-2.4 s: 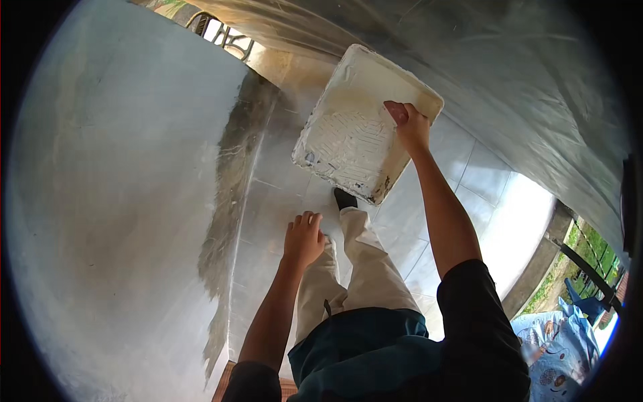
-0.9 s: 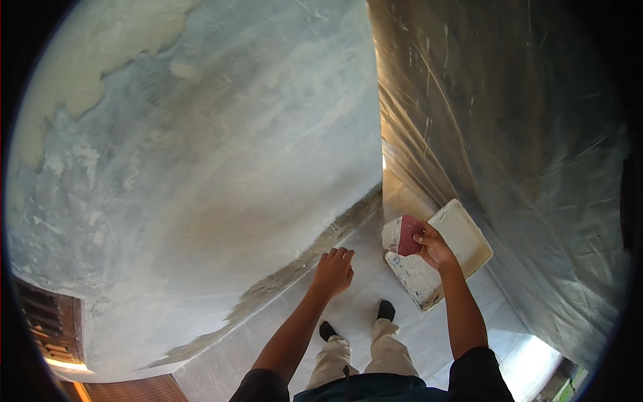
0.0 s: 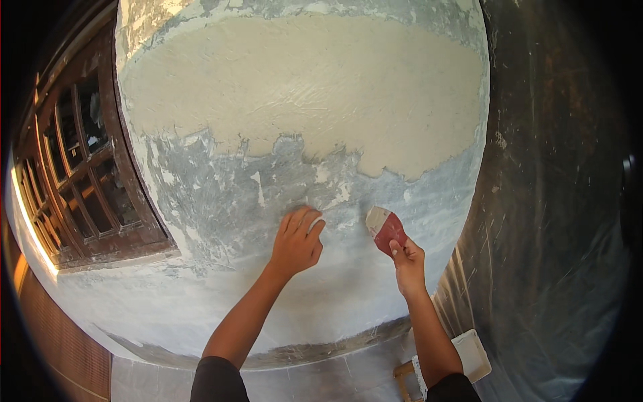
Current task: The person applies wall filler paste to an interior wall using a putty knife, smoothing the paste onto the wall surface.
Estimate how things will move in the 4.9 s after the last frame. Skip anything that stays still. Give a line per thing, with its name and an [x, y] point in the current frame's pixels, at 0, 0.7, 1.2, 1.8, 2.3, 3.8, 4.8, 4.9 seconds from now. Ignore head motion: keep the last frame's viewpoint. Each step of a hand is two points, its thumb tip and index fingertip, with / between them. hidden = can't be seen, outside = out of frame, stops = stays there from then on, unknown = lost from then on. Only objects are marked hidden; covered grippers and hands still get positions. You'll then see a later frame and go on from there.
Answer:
red plastic putty knife: [385, 229] [345, 178] [338, 178] [341, 204] [366, 146] [360, 134] [369, 155] [382, 160]
left hand: [314, 237]/[322, 224] [303, 196]/[305, 185] [305, 200]/[305, 187] [311, 199]/[312, 187] unknown
right hand: [390, 241]/[386, 230] [344, 206]/[344, 177] [324, 199]/[330, 176] [347, 233]/[337, 208] [383, 142]/[370, 131] [379, 123]/[370, 112] [379, 162]/[380, 150] [389, 164]/[392, 152]

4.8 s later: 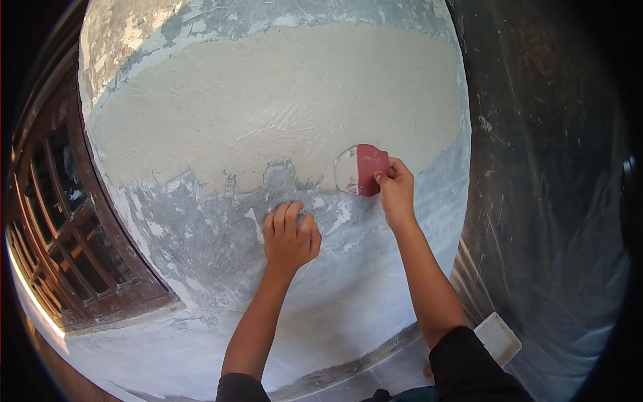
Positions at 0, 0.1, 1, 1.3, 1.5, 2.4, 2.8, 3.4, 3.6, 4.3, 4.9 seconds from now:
red plastic putty knife: [361, 170] [375, 172] [367, 177] [363, 173] [379, 173] [382, 174] [388, 178] [388, 179] [391, 175] [379, 173] [379, 173]
right hand: [373, 174]/[372, 162] [383, 175]/[383, 162] [380, 180]/[381, 169] [378, 176]/[377, 166] [392, 175]/[394, 164] [395, 176]/[396, 164] [401, 180]/[402, 170] [398, 181]/[399, 169] [402, 178]/[403, 167] [395, 176]/[395, 165] [395, 178]/[396, 166]

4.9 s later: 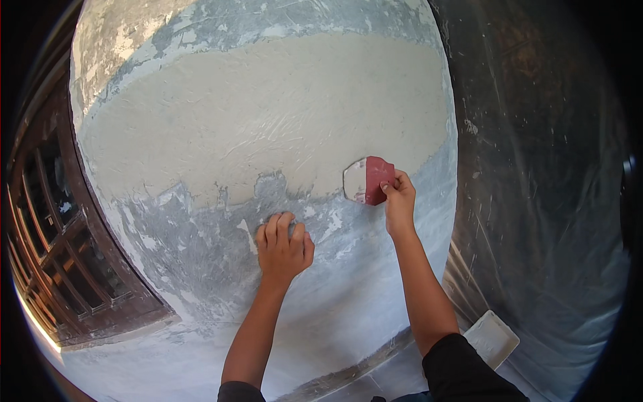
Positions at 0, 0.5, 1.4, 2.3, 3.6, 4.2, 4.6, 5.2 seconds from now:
red plastic putty knife: [369, 180] [397, 216] [499, 333] [488, 349] [483, 358] [461, 343] [436, 323] [380, 262]
left hand: [303, 234]/[300, 224] [323, 250]/[323, 240] [436, 359]/[442, 352] [437, 385]/[443, 378] [424, 395]/[430, 388] [416, 369]/[420, 359] [390, 343]/[393, 331] [341, 305]/[344, 290]
right hand: [385, 183]/[386, 172] [410, 220]/[410, 208] [505, 335]/[507, 329] [494, 352]/[490, 349] [489, 354]/[488, 351] [468, 342]/[465, 337] [444, 324]/[440, 316] [393, 267]/[388, 256]

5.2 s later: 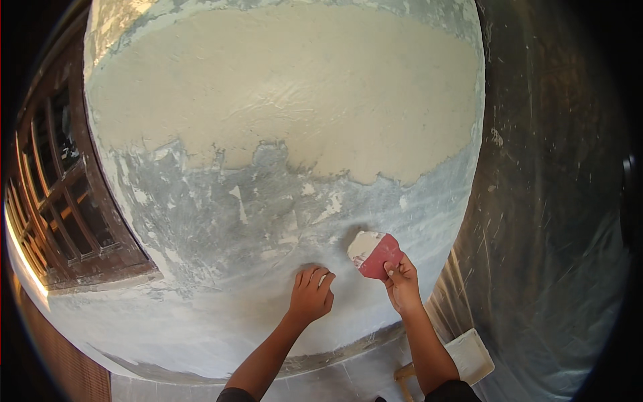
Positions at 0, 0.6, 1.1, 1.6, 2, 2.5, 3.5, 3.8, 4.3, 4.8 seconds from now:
red plastic putty knife: [375, 254] [332, 194] [308, 195] [303, 201] [309, 209] [318, 160] [331, 133] [343, 135] [357, 143] [351, 150]
left hand: [326, 290]/[332, 276] [259, 218]/[261, 200] [262, 216]/[262, 202] [259, 221]/[259, 210] [261, 217]/[258, 205] [274, 210]/[276, 200] stops
right hand: [386, 262]/[384, 250] [341, 215]/[342, 197] [313, 227]/[308, 200] [301, 227]/[295, 203] [314, 241]/[303, 217] [344, 156]/[332, 137] [348, 135]/[341, 117] [358, 135]/[354, 117] [369, 145]/[366, 128] [370, 147]/[367, 131]

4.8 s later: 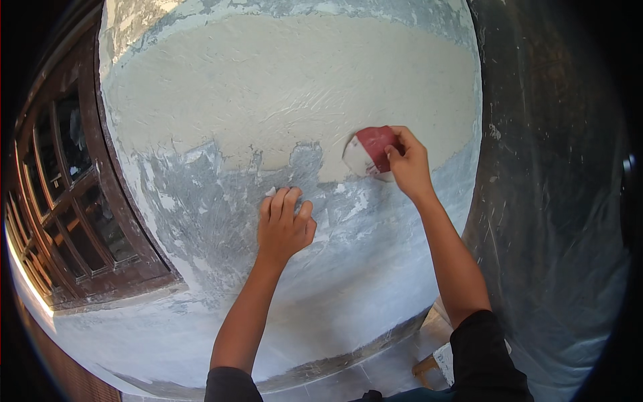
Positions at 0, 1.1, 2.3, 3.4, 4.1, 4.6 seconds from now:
red plastic putty knife: [371, 151] [370, 163] [365, 134] [380, 175] [336, 195] [330, 196]
left hand: [302, 213]/[306, 203] [302, 214]/[305, 203] [307, 214]/[309, 204] [303, 213]/[305, 204] [300, 217]/[293, 209] [299, 217]/[291, 209]
right hand: [388, 147]/[384, 133] [389, 163]/[388, 150] [379, 128]/[367, 116] [392, 201]/[392, 179] [327, 225]/[331, 198] [324, 224]/[326, 199]

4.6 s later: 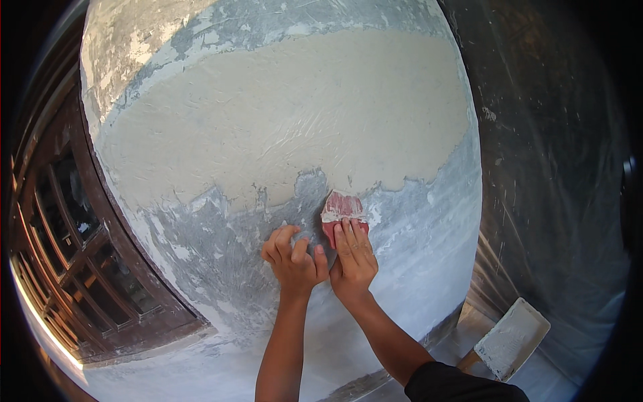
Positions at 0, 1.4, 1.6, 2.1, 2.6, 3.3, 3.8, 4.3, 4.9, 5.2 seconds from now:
red plastic putty knife: [344, 217] [372, 175] [372, 151] [360, 175] [379, 157] [368, 178] [388, 168] [389, 168] [440, 226] [493, 265]
left hand: [316, 245]/[307, 238] [323, 243]/[315, 235] [322, 243]/[313, 236] [320, 243]/[312, 235] [322, 243]/[314, 234] [323, 243]/[316, 235] [324, 243]/[317, 234] [326, 242]/[318, 232] [400, 274]/[403, 264] [461, 302]/[467, 294]
right hand: [343, 246]/[340, 222] [386, 163]/[373, 152] [383, 143]/[372, 130] [375, 159]/[365, 147] [389, 150]/[384, 138] [389, 163]/[384, 151] [400, 163]/[397, 153] [405, 167]/[404, 157] [454, 227]/[454, 218] [501, 267]/[501, 259]

